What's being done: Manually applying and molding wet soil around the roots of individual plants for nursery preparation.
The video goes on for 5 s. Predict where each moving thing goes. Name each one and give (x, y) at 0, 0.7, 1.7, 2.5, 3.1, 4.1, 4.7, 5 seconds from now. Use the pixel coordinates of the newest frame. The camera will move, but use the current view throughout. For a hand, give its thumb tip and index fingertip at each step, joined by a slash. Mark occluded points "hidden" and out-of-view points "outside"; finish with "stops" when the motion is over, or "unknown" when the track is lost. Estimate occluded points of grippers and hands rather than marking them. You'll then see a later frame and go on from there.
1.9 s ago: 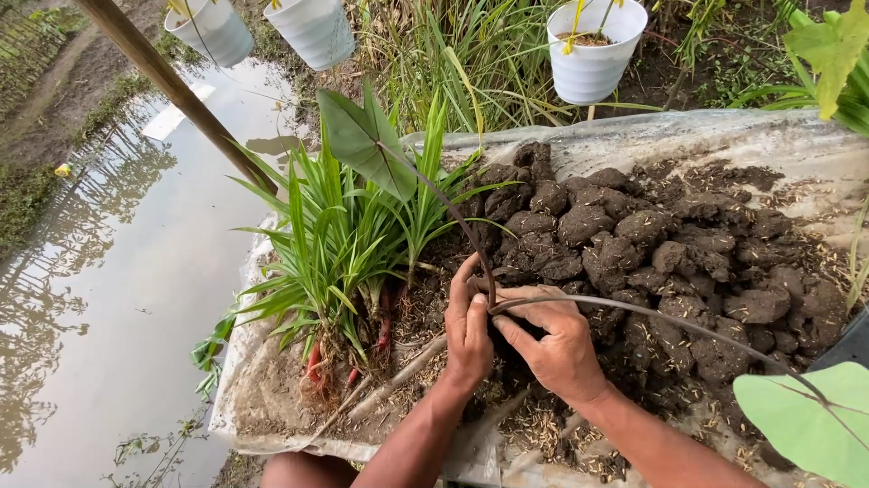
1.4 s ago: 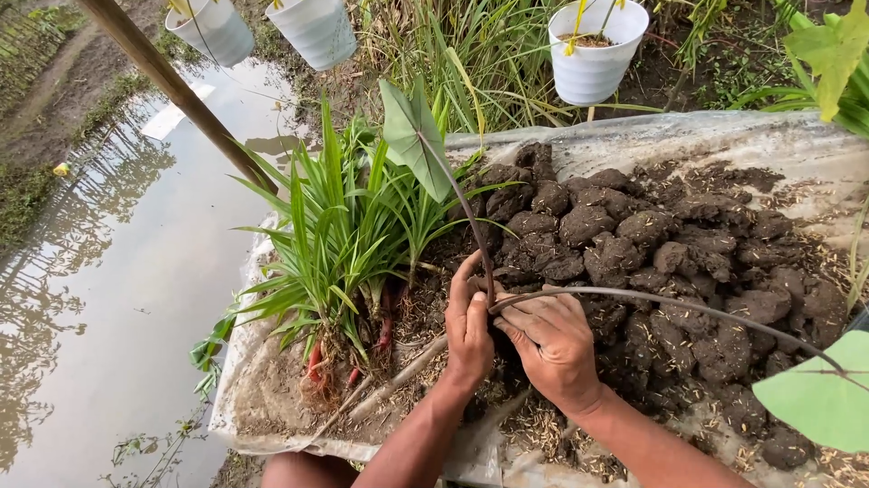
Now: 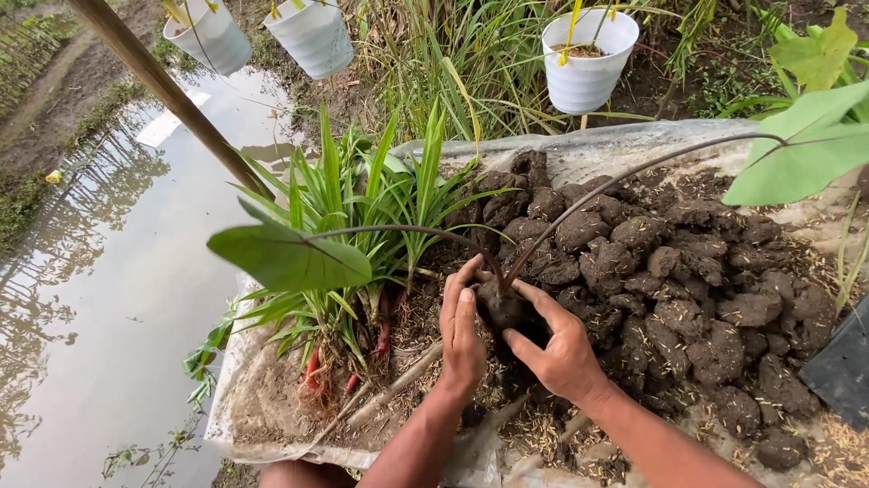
taro seedling with purple stems and soil root ball: (501, 296) (483, 300) (476, 289) stops
left hand: (471, 292)/(483, 259) (454, 283)/(497, 273) (456, 275)/(482, 269) (450, 276)/(476, 269) (452, 276)/(478, 271) (458, 281)/(487, 281) stops
right hand: (513, 340)/(509, 284) (513, 320)/(504, 287) (562, 366)/(560, 356) (565, 331)/(557, 313) (562, 328)/(559, 310) (748, 243)/(760, 232) (726, 273)/(714, 256) (726, 283)/(725, 253)

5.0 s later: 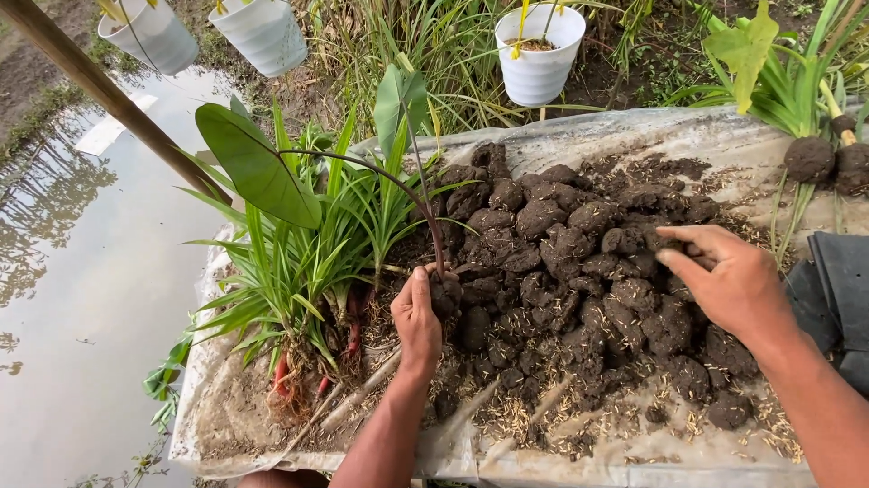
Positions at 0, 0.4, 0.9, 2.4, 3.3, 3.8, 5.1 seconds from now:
left hand: (422, 272)/(452, 271) (424, 273)/(453, 274) (431, 279)/(457, 273) (436, 278)/(462, 278) (432, 279)/(460, 274) (474, 303)/(466, 277) (440, 290)/(455, 274)
right hand: (669, 259)/(667, 231) (661, 278)/(649, 257) (662, 268)/(657, 254) (650, 261)/(645, 234) (470, 303)/(471, 285) (465, 297)/(468, 286) (463, 311)/(457, 289)

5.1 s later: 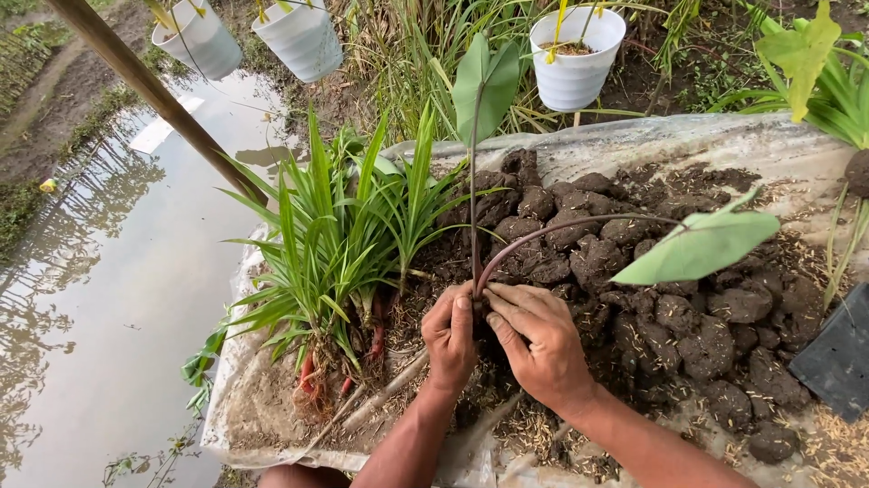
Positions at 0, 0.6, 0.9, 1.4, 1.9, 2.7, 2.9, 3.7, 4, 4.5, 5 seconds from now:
taro seedling with purple stems and soil root ball: (478, 300) (481, 302) (482, 299) (475, 305) (481, 304) (477, 309) (478, 310) (484, 315) (484, 315) (486, 318) (479, 319)
left hand: (468, 300)/(483, 285) (488, 310)/(493, 285) (483, 308)/(492, 287) (465, 307)/(484, 286) (484, 318)/(490, 287) (461, 309)/(461, 266) (461, 310)/(463, 268) (462, 312)/(458, 266) (479, 320)/(471, 271) (468, 308)/(472, 264) (454, 300)/(461, 255)
right hand: (491, 324)/(486, 301) (490, 323)/(480, 305) (491, 327)/(487, 304) (485, 332)/(483, 312) (498, 327)/(493, 314) (488, 336)/(492, 315) (488, 340)/(493, 305) (495, 332)/(488, 322) (491, 335)/(487, 324) (489, 329)/(481, 311) (487, 339)/(479, 309)

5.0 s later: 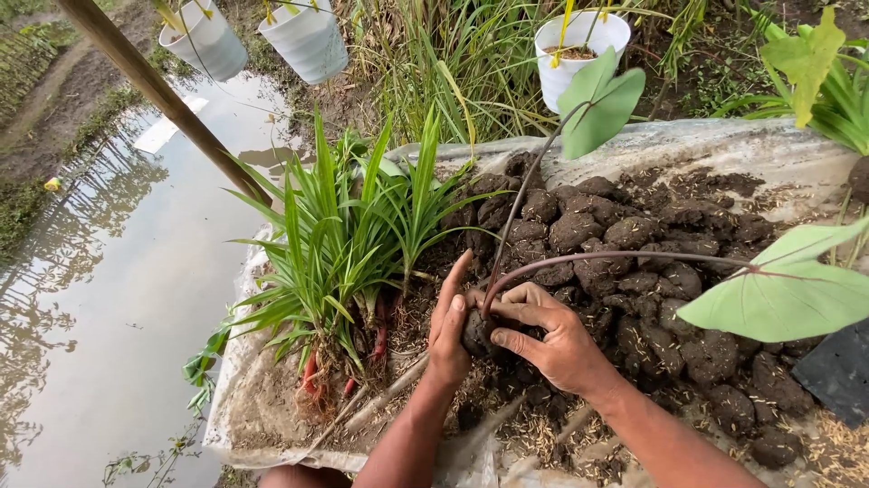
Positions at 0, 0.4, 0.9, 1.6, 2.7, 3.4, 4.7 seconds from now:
taro seedling with purple stems and soil root ball: (483, 319) (488, 309) (480, 322) (479, 310) (493, 309) (500, 309) (485, 316)
left hand: (458, 300)/(466, 255) (459, 302)/(497, 302) (468, 308)/(483, 275) (463, 298)/(473, 270) (472, 301)/(471, 258) (483, 314)/(475, 260) (450, 292)/(470, 256)
right hand: (491, 339)/(483, 308) (494, 326)/(491, 304) (489, 342)/(489, 301) (484, 342)/(475, 307) (491, 338)/(484, 299) (497, 332)/(487, 300) (483, 367)/(489, 309)

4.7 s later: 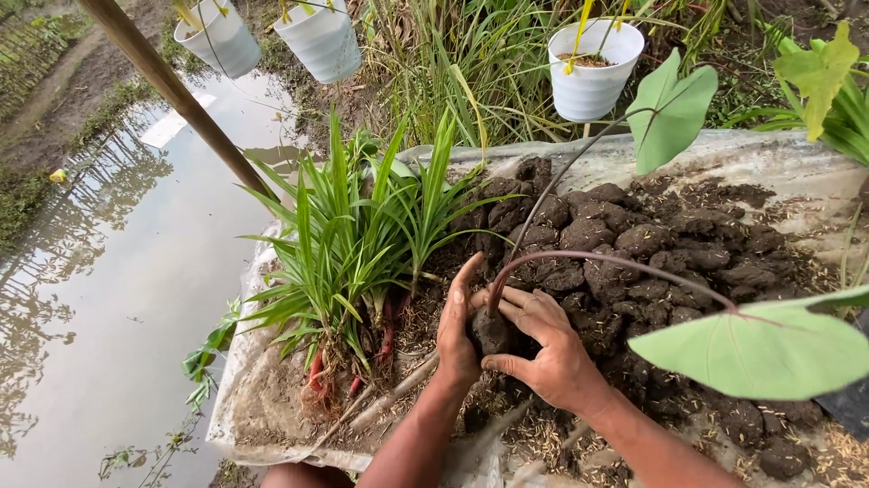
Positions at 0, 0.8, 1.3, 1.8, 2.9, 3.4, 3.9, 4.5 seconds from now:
left hand: (457, 292)/(477, 257) (475, 298)/(490, 267) (480, 302)/(490, 268) (487, 302)/(487, 266) (464, 296)/(491, 297) (459, 293)/(501, 305) (467, 287)/(503, 310) (483, 283)/(518, 312)
right hand: (488, 368)/(495, 310) (489, 343)/(492, 305) (503, 328)/(495, 311) (504, 330)/(501, 310) (497, 345)/(488, 316) (500, 343)/(509, 295) (499, 349)/(516, 298) (494, 363)/(493, 304)

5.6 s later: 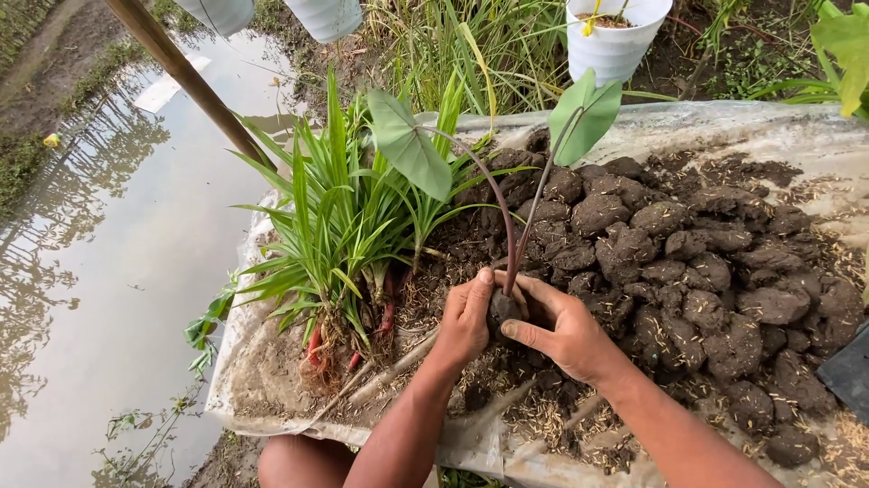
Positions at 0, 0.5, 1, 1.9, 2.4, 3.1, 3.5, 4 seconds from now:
left hand: (496, 265)/(532, 294) (494, 260)/(531, 289) (486, 250)/(521, 285) (488, 261)/(528, 285) (480, 264)/(519, 293) (488, 266)/(523, 290) (499, 273)/(532, 292) (493, 268)/(527, 289)
right hand: (498, 330)/(496, 280) (491, 351)/(499, 275) (487, 351)/(504, 273) (496, 322)/(503, 269) (511, 315)/(500, 275) (501, 319)/(500, 278) (499, 314)/(503, 273) (489, 324)/(494, 273)

